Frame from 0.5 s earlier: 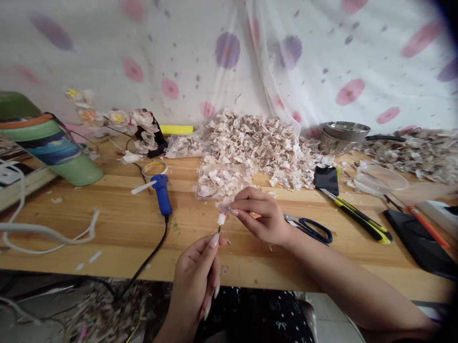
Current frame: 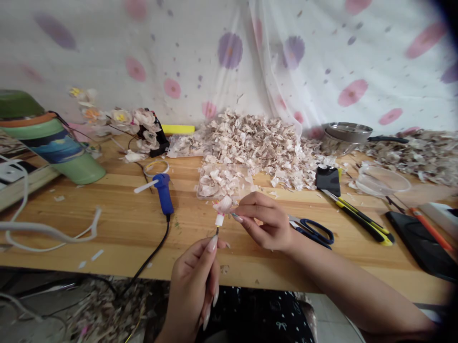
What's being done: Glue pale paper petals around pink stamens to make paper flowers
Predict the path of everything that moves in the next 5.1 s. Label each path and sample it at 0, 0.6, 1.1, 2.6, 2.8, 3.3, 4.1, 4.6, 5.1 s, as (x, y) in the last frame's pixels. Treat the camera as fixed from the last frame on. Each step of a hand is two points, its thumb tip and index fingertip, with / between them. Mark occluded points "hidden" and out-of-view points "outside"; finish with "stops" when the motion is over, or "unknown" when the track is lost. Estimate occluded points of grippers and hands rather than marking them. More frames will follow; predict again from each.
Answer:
paper flower with pink stamens on a stem: (220, 220) (224, 222) (223, 221) (226, 224) (226, 224) (230, 226) (226, 223) (222, 222) (221, 223)
left hand: (218, 237)/(222, 247) (222, 239)/(225, 247) (223, 238)/(226, 246) (224, 241)/(227, 252) (225, 241)/(228, 253) (228, 241)/(231, 255) (225, 239)/(229, 251) (223, 240)/(225, 244) (222, 240)/(225, 249)
right hand: (240, 218)/(231, 217) (238, 205)/(235, 204) (237, 213)/(237, 212) (237, 206)/(238, 208) (238, 205)/(237, 207) (239, 205)/(238, 206) (246, 208)/(241, 205) (242, 230)/(230, 226) (239, 224)/(225, 218)

